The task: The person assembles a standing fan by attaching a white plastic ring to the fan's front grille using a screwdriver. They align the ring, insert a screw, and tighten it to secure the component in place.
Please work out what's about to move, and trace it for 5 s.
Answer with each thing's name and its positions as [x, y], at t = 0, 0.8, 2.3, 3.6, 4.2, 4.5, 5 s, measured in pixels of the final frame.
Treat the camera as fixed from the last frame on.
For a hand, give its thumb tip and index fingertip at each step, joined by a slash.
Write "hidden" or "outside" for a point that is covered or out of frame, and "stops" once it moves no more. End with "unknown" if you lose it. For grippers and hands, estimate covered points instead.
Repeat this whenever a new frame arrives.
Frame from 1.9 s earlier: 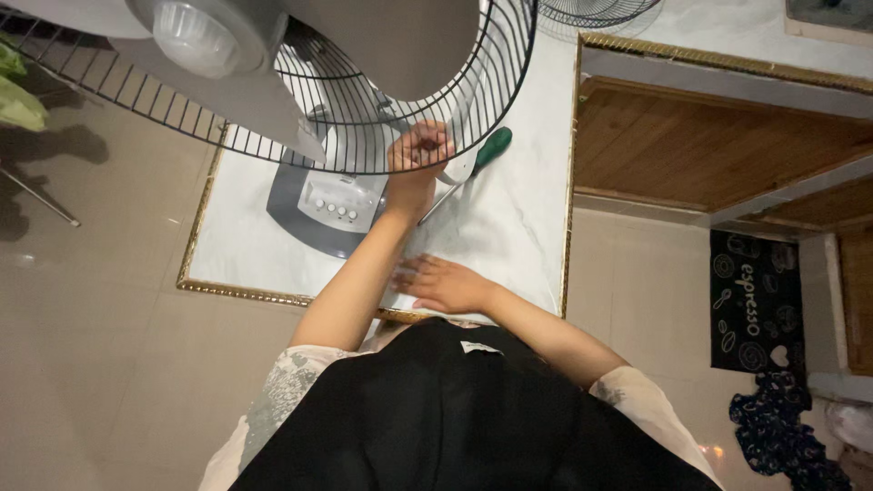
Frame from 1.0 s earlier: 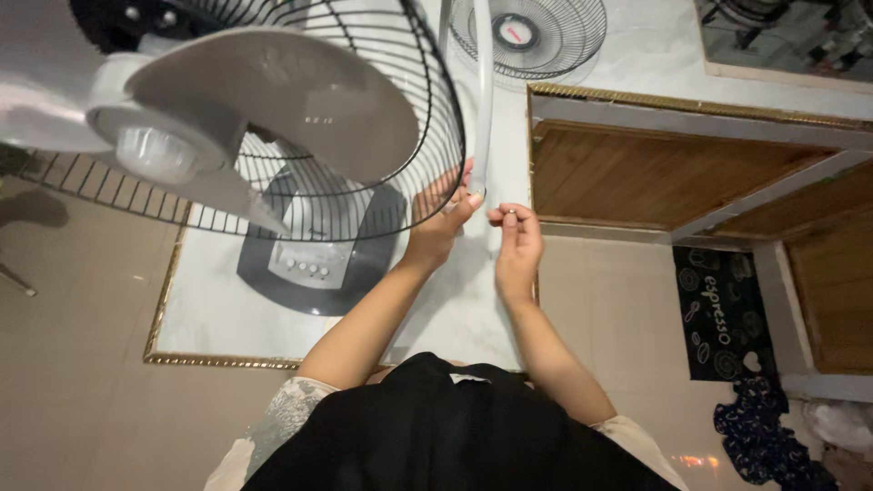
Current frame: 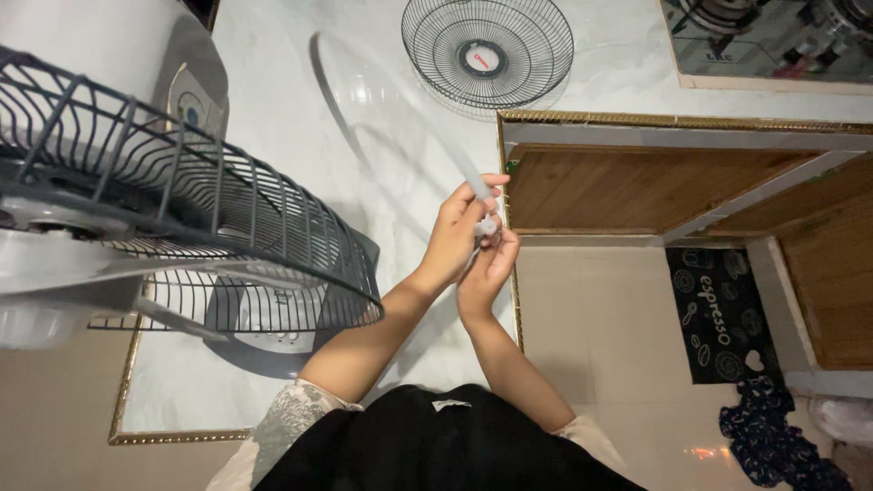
white plastic ring: [402, 143] [414, 142] [420, 142] [446, 132] [451, 144] [457, 147] [442, 169]
small metal screw: [482, 242] [511, 217] [486, 207] [480, 178] [476, 196] [481, 208] [478, 223]
left hand: [491, 200]/[504, 179] [500, 204]/[515, 173] [486, 206]/[504, 199] [445, 153]/[460, 130] [455, 184]/[470, 159] [463, 197]/[476, 173] [459, 206]/[474, 186]
right hand: [494, 236]/[489, 225] [513, 235]/[516, 227] [478, 219]/[486, 208] [490, 190]/[488, 177] [488, 210]/[484, 193] [495, 217]/[492, 205] [489, 229]/[485, 217]

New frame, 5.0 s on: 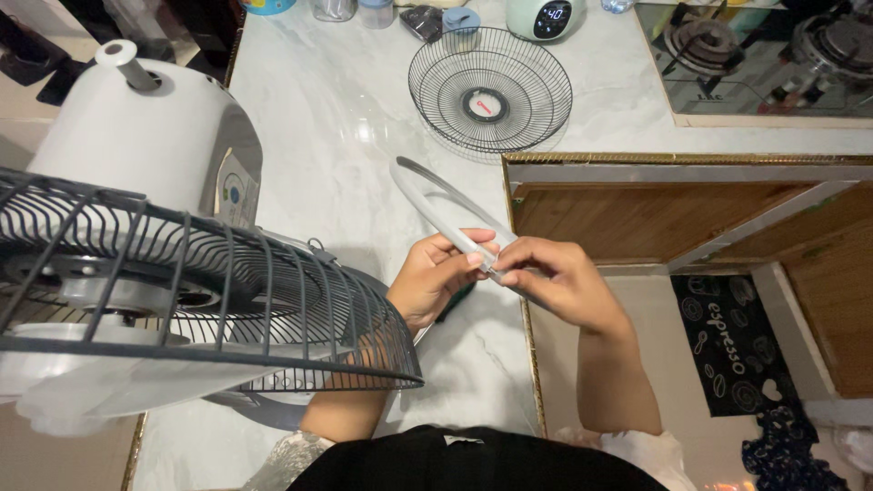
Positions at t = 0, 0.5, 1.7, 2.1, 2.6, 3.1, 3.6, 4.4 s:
white plastic ring: [457, 221] [459, 228] [474, 250] [478, 249] [476, 253] [473, 252] stops
small metal screw: [494, 273] [504, 277] [523, 288] stops
left hand: [474, 257]/[487, 235] [480, 269]/[498, 250] [496, 280]/[516, 265] [496, 277]/[516, 262] [497, 280]/[516, 266] [494, 281]/[514, 267] [496, 284]/[518, 267] [490, 277]/[514, 262]
right hand: [504, 279]/[501, 267] [511, 285]/[514, 273] [517, 289]/[531, 285] [519, 283]/[530, 282] [529, 285]/[533, 282] [526, 285]/[523, 279] [519, 290]/[533, 289] [526, 290]/[534, 283]

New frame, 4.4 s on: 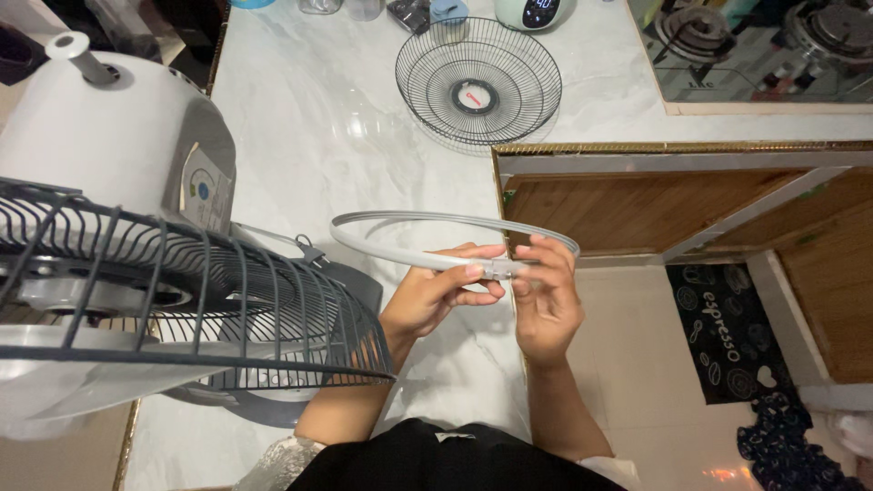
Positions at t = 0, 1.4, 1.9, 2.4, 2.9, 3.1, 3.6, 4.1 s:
white plastic ring: [454, 243] [453, 240] [449, 238] [449, 237] [431, 228] [426, 230] [434, 243] [499, 290]
green-handled screwdriver: hidden hidden hidden hidden [431, 310] [418, 314] [520, 324] [723, 344]
small metal screw: [509, 276] [511, 278] [509, 275] [507, 275] [476, 251] [473, 254] [475, 261] [552, 295]
left hand: [477, 266]/[502, 250] [484, 268]/[507, 250] [481, 266]/[502, 249] [481, 268]/[503, 251] [449, 250]/[467, 229] [444, 252]/[463, 232] [445, 260]/[462, 237] [520, 292]/[538, 268]
right hand: [512, 278]/[521, 270] [516, 271]/[521, 271] [511, 272]/[518, 270] [513, 271]/[520, 271] [473, 313]/[476, 313] [440, 325]/[420, 306] [533, 337]/[517, 331] [710, 348]/[721, 325]

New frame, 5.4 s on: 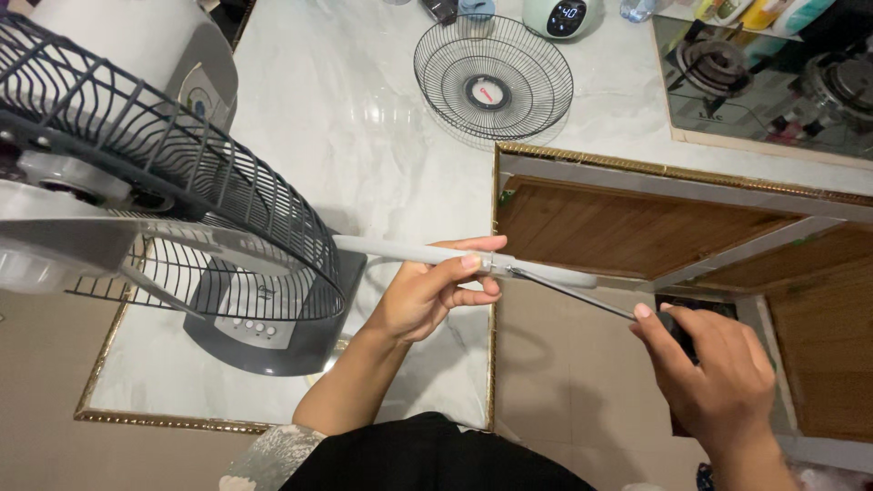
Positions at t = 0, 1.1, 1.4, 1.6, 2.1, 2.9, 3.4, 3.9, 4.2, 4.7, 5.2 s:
white plastic ring: [461, 261] [449, 257] [455, 258] [464, 260] [470, 265] [467, 265] [466, 263] [468, 266] [475, 268] [465, 279] [467, 281]
green-handled screwdriver: [633, 318] [638, 327] [640, 322] [642, 331] [644, 335] [649, 327] [640, 337] [632, 337] [631, 326] [629, 335] [625, 336]
small metal screw: [505, 270] [508, 286] [506, 287] [512, 291] [511, 293] [514, 293] [515, 297] [515, 301] [514, 296] [515, 303] [517, 304]
left hand: [470, 257]/[497, 244] [479, 274]/[502, 257] [480, 273]/[504, 258] [482, 278]/[507, 262] [484, 279]/[508, 263] [485, 281]/[509, 265] [488, 281]/[510, 266] [489, 286]/[514, 271] [488, 284]/[512, 270] [497, 305]/[516, 287] [495, 307]/[517, 288]
right hand: [638, 326]/[640, 308] [635, 359]/[651, 311] [647, 344]/[678, 315] [633, 352]/[681, 307] [646, 348]/[691, 327] [654, 346]/[684, 313] [618, 359]/[664, 309] [604, 353]/[647, 318] [618, 352]/[630, 316] stops

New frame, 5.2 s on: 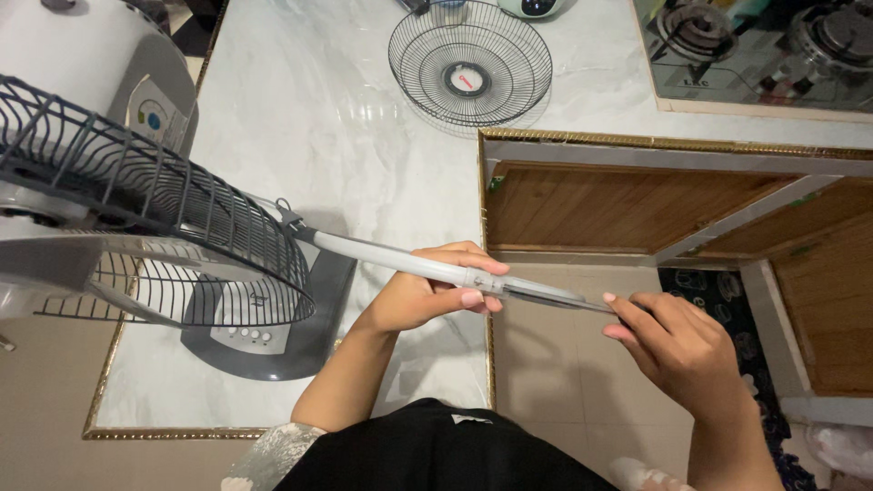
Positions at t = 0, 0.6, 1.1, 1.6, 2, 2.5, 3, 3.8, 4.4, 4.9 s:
white plastic ring: [449, 270] [450, 273] [449, 274] [446, 274] [439, 269] [442, 269] [455, 237] [497, 218] [465, 189] [440, 168]
green-handled screwdriver: [611, 311] [612, 314] [616, 311] [615, 315] [616, 313] [619, 312] [554, 312] [518, 342] [512, 344] [515, 337]
small metal screw: [501, 289] [501, 289] [497, 292] [495, 299] [496, 294] [500, 290] [482, 268] [473, 297] [479, 288] [480, 293]
left hand: [479, 294]/[500, 273] [471, 280]/[477, 273] [468, 283]/[484, 280] [465, 290]/[474, 280] [470, 288]/[474, 282] [472, 286]/[478, 278] [453, 242]/[474, 225] [471, 273]/[508, 268] [473, 269]/[496, 253] [471, 278]/[479, 243]
right hand: [603, 332]/[613, 295] [601, 333]/[615, 296] [608, 328]/[622, 294] [605, 329]/[618, 298] [609, 329]/[624, 297] [613, 327]/[627, 295] [550, 332]/[562, 304] [509, 355]/[523, 333] [498, 366]/[519, 332] [507, 351]/[519, 332]

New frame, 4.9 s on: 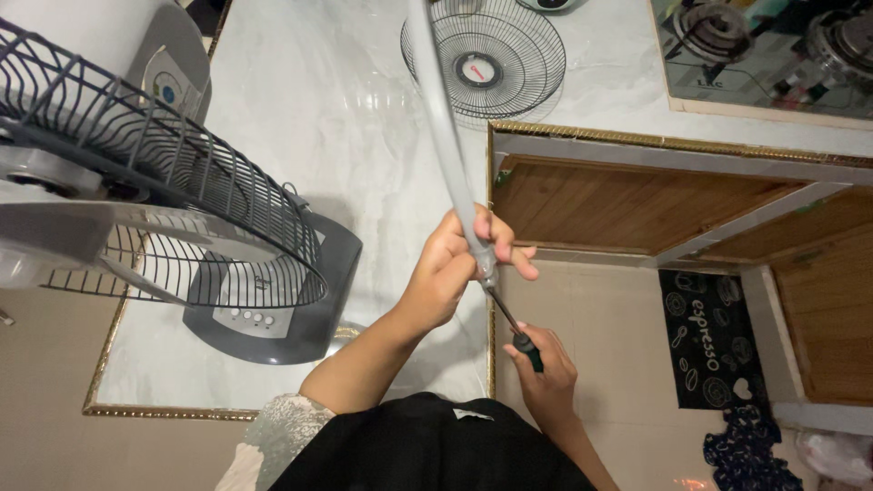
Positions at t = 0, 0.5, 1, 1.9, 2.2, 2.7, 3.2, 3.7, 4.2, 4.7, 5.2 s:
white plastic ring: [453, 157] [461, 195] [457, 178] [428, 147] [423, 141] [434, 152] [424, 151] [420, 157] [434, 162] [430, 158] [427, 153]
small metal screw: [487, 284] [486, 272] [492, 266] [487, 278] [486, 282] [485, 278] [477, 258] [476, 257] [482, 260] [481, 254] [478, 252]
left hand: [478, 269]/[488, 233] [468, 246]/[467, 195] [469, 242]/[470, 190] [466, 263]/[460, 207] [467, 265]/[462, 207] [469, 259]/[465, 207] [462, 243]/[454, 188] [463, 242]/[457, 186] [467, 239]/[463, 186] stops
right hand: [509, 345]/[521, 326] [500, 346]/[520, 334] [517, 351]/[537, 336] [523, 351]/[537, 337] [512, 354]/[534, 339] [511, 344]/[534, 333] [507, 340]/[525, 330] [509, 343]/[524, 331] [517, 337]/[526, 322] [513, 339]/[513, 328] [521, 342]/[497, 345]

